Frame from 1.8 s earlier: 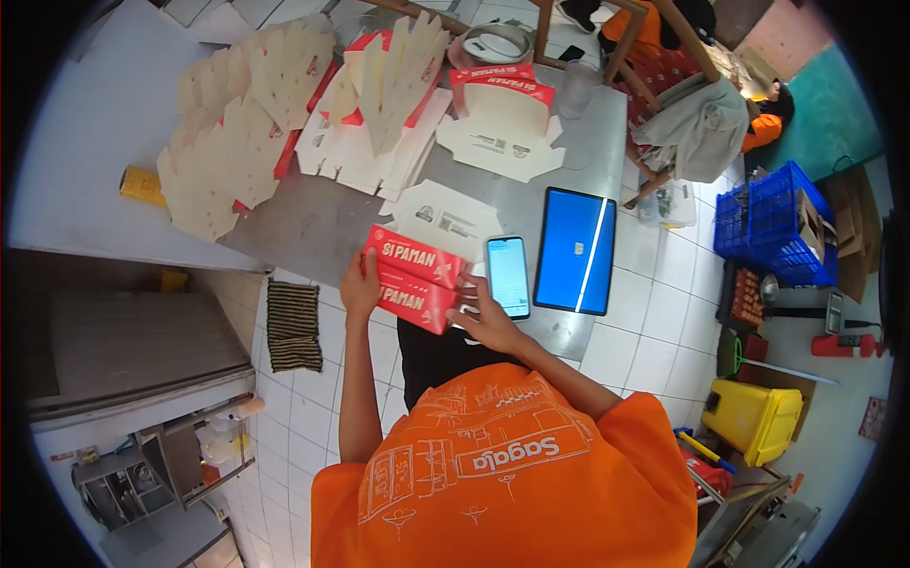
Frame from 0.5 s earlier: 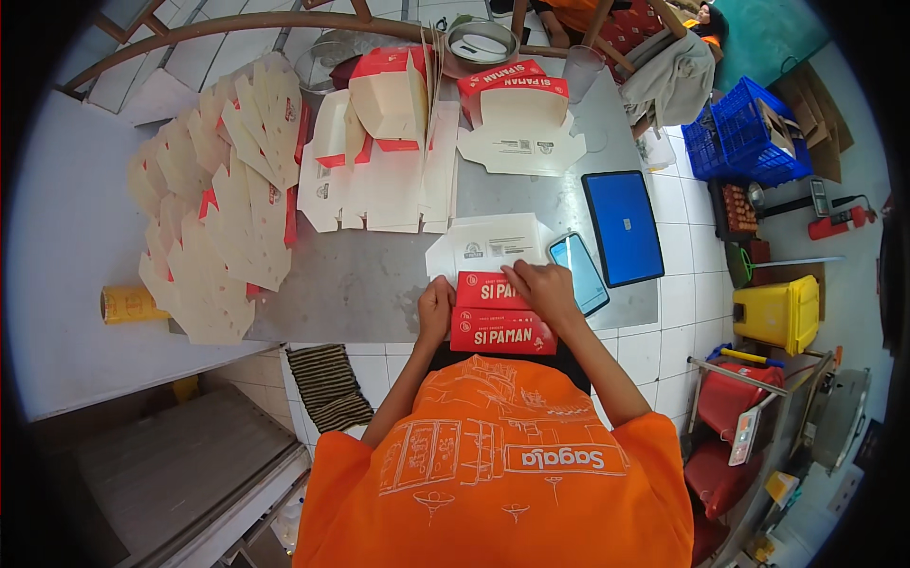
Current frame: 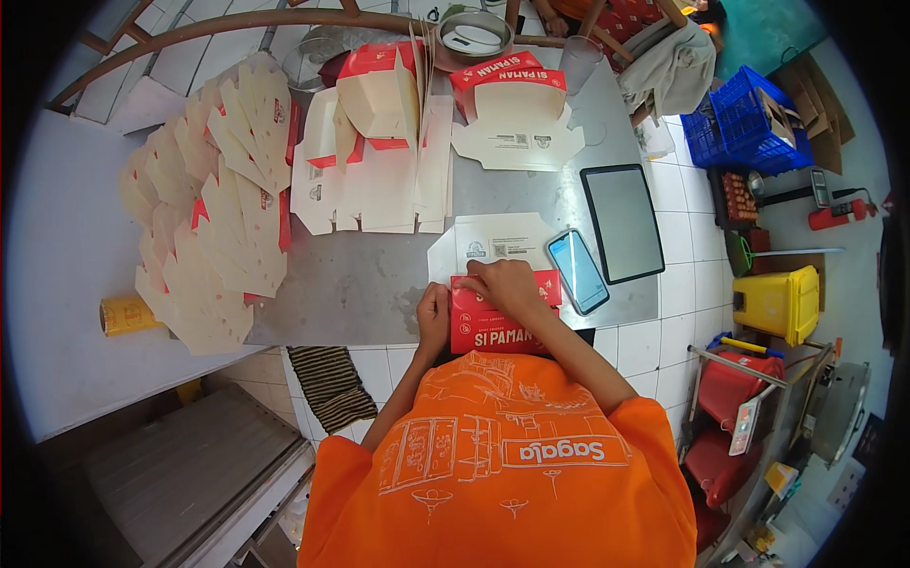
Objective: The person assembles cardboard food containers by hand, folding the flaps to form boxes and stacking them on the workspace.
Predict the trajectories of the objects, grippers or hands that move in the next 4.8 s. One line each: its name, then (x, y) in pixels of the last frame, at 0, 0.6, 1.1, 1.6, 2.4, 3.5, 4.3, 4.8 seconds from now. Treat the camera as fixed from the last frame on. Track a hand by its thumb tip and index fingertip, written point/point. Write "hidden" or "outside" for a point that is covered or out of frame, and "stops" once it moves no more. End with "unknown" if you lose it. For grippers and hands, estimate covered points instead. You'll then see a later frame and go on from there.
stack of nested red Si Paman boxes: (495, 298) (505, 290) (486, 296) (482, 298) (476, 295) (472, 301) (481, 302) (481, 302)
left hand: (443, 287)/(450, 302) (471, 266)/(474, 265) (541, 298)/(533, 291) (534, 300)/(529, 293) (448, 268)/(445, 246) (408, 297)/(431, 287) (415, 303)/(439, 296) (435, 304)/(440, 304)
right hand: (462, 283)/(478, 275) (542, 299)/(587, 267) (523, 331)/(556, 278) (520, 333)/(534, 289) (518, 326)/(527, 280) (523, 317)/(523, 282) (526, 308)/(527, 280) (517, 301)/(519, 282)

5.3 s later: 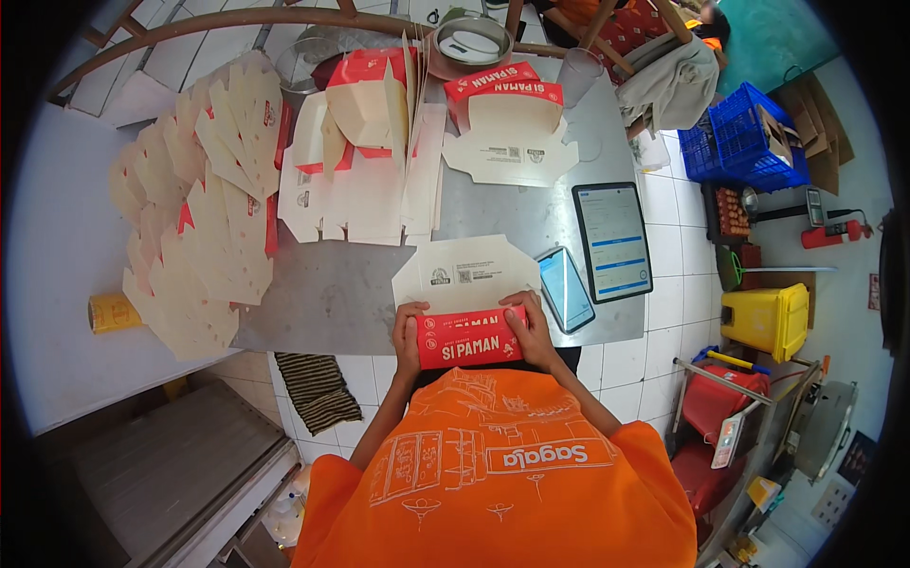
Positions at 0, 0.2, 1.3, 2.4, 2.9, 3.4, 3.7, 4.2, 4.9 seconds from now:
stack of nested red Si Paman boxes: (468, 315) (470, 310) (476, 345) (478, 351) (477, 348) (475, 351) (477, 348) (472, 334) (480, 330)
red Si Paman box with white lid: (512, 129) (512, 129) (479, 262) (478, 316) (477, 308) (477, 312) (480, 310) (475, 307) (480, 296)
red Si Paman box with white lid: (492, 80) (492, 80) (465, 199) (469, 265) (476, 259) (476, 259) (476, 259) (480, 259) (483, 247)
left hand: (411, 316)/(425, 318) (408, 308)/(421, 321) (422, 307)/(428, 316) (422, 317)/(426, 321) (424, 297)/(420, 287) (523, 322)/(528, 313) (510, 316)/(517, 302) (414, 301)/(433, 287) (407, 295)/(430, 284)
right hand: (507, 314)/(506, 305) (514, 221)/(513, 216) (501, 246)/(500, 215) (437, 315)/(459, 270) (508, 319)/(551, 277) (510, 342)/(536, 299) (513, 338)/(540, 291) (509, 336)/(519, 301) (546, 313)/(534, 273)

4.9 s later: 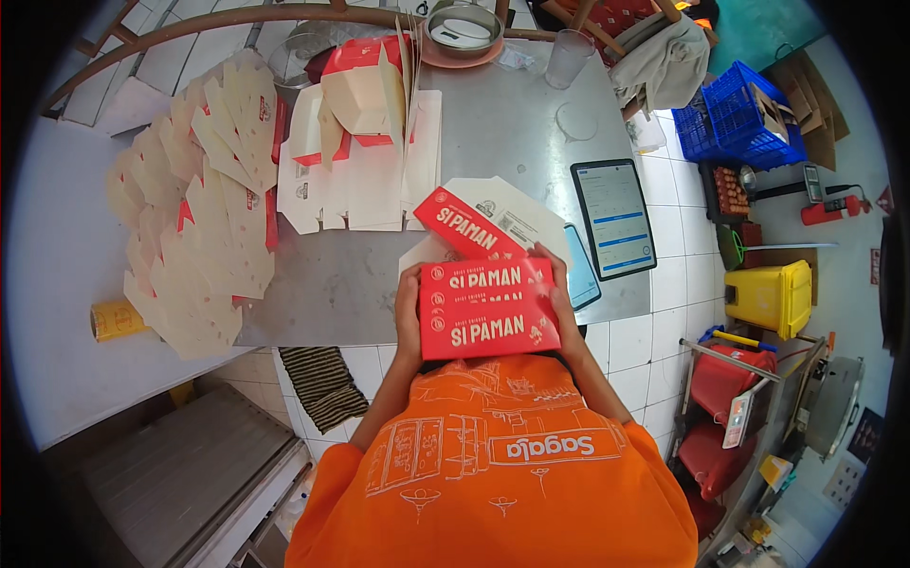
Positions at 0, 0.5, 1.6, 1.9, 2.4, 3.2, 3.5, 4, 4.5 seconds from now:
stack of nested red Si Paman boxes: (486, 310) (491, 318) (480, 309) (478, 314) (482, 312) (488, 334) (488, 329) (490, 326) (487, 314)
red Si Paman box with white lid: (485, 275) (490, 287) (479, 283) (475, 292) (480, 292) (489, 310) (489, 306) (490, 305) hidden
red Si Paman box with white lid: (485, 226) (499, 241) (484, 237) (480, 235) (494, 238) (489, 271) (492, 260) (497, 275) (486, 278)
left hand: (411, 278)/(433, 267) (418, 289)/(439, 287) (420, 282)/(430, 287) (428, 272)/(425, 296) (418, 268)/(427, 286) (432, 282)/(438, 292) (428, 280)/(437, 289) (434, 279)/(440, 289) (420, 282)/(440, 285)
right hand: (552, 287)/(537, 249) (551, 294)/(537, 278) (519, 298)/(522, 272) (492, 261)/(496, 247) (514, 241)/(505, 241) (493, 269)/(503, 265) (500, 238)/(508, 247) (462, 286)/(465, 263) (432, 300)/(438, 288)

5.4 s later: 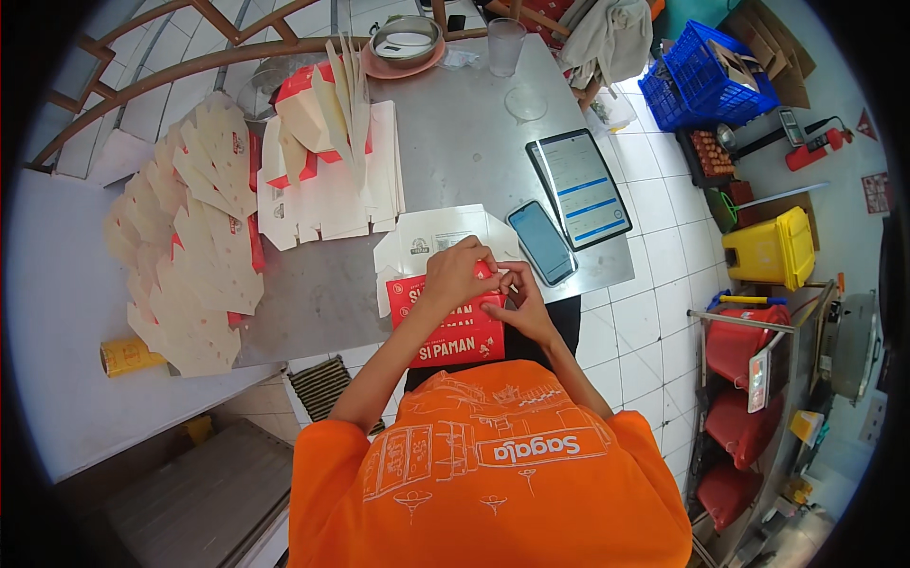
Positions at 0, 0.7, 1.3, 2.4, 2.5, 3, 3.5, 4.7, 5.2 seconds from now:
stack of nested red Si Paman boxes: (446, 301) (442, 297) (445, 301) (442, 303) (443, 299) (439, 294) (430, 311) (456, 332) (467, 336)
fanned bunch of red Si Paman boxes: (318, 105) (318, 105) (318, 105) (318, 105) (318, 105) (318, 105) (318, 105) (428, 206) (434, 228)
left hand: (499, 279)/(488, 272) (373, 280)/(404, 278) (383, 285)/(409, 296) (381, 279)/(389, 305) (382, 278)/(389, 304) (376, 292)/(396, 299) (373, 295)/(386, 318) (383, 299)/(402, 311) (396, 298)/(408, 302)
right hand: (486, 311)/(499, 270) (481, 298)/(480, 267) (482, 292)/(476, 272) (536, 262)/(546, 241) (549, 262)/(558, 241) (471, 297)/(490, 252) (411, 289)/(400, 242) (482, 220)/(477, 209) (467, 269)/(466, 230)

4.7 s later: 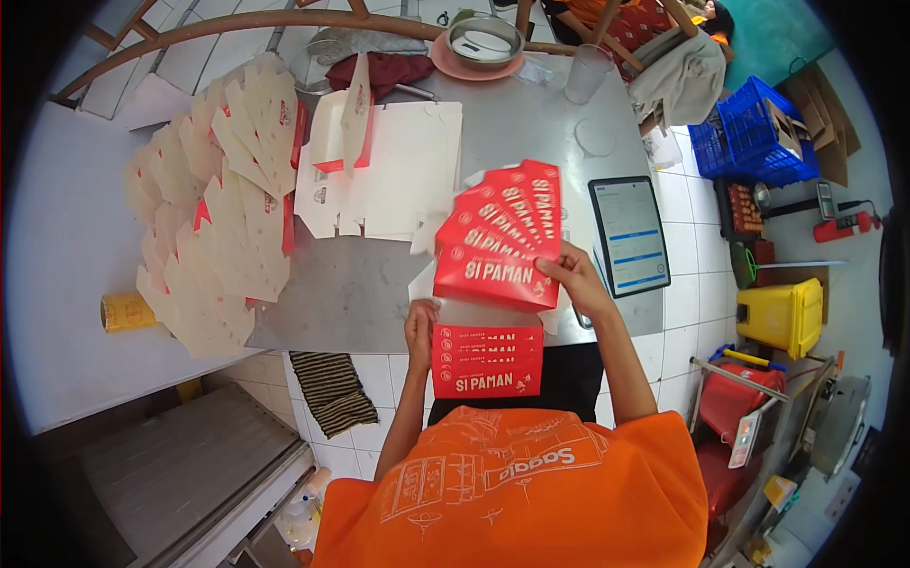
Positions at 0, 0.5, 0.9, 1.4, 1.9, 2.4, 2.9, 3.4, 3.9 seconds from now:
stack of nested red Si Paman boxes: (486, 355) (496, 360) (506, 368) (509, 369) (509, 371) (503, 376) (488, 377) stops
fanned bunch of red Si Paman boxes: (500, 237) (501, 260) (497, 262) (492, 268) (486, 272) (495, 272) (492, 271) (484, 269) (481, 277)
left hand: (419, 310)/(435, 324) (431, 310)/(441, 315) (449, 341)/(448, 345) (447, 345)/(453, 348) (445, 348)/(450, 353) (527, 329)/(528, 317) (539, 332)/(536, 325) (419, 334)/(427, 316) (421, 343)/(429, 333)
right hand: (543, 257)/(537, 242) (517, 301)/(520, 259) (506, 313)/(521, 255) (507, 317)/(516, 254) (506, 324)/(513, 262) (534, 352)/(559, 310) (529, 355)/(550, 308) (526, 340)/(526, 304) (531, 331)/(520, 313)

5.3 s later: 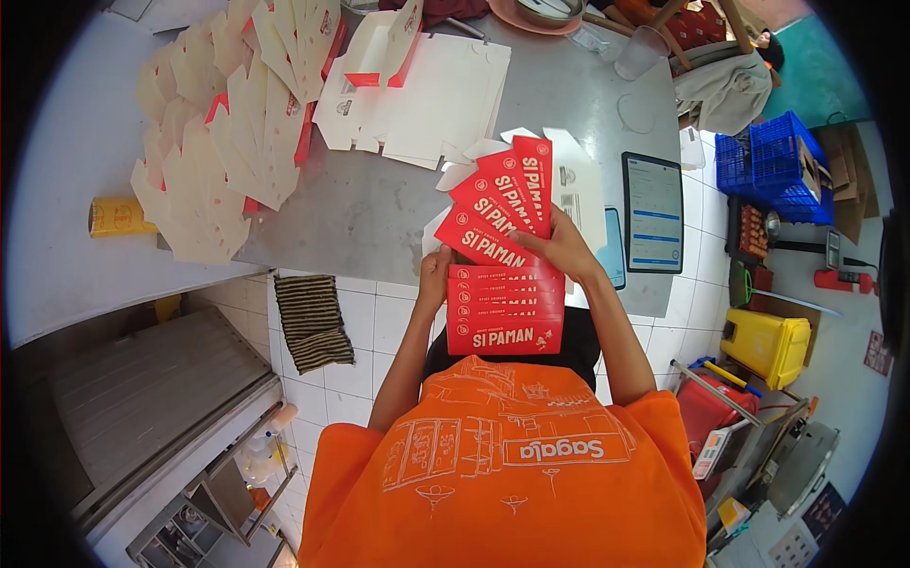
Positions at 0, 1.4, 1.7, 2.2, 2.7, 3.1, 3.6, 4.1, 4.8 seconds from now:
fanned bunch of red Si Paman boxes: (508, 203) (523, 212) (524, 210) (522, 210) (529, 208) (529, 203) (536, 203) (527, 203) (528, 210)
left hand: (443, 245)/(451, 270) (453, 246)/(457, 259) (452, 254)/(454, 268) (459, 275)/(456, 274) (471, 247)/(469, 238) (553, 286)/(570, 280) (529, 269)/(545, 261) (442, 257)/(457, 241) (444, 256)/(462, 249)
right hand: (514, 239)/(520, 209) (535, 252)/(544, 204) (515, 257)/(550, 208) (513, 254)/(553, 208) (568, 258)/(594, 227) (545, 301)/(574, 266) (544, 294)/(572, 256) (541, 292)/(553, 258) (538, 290)/(558, 264)

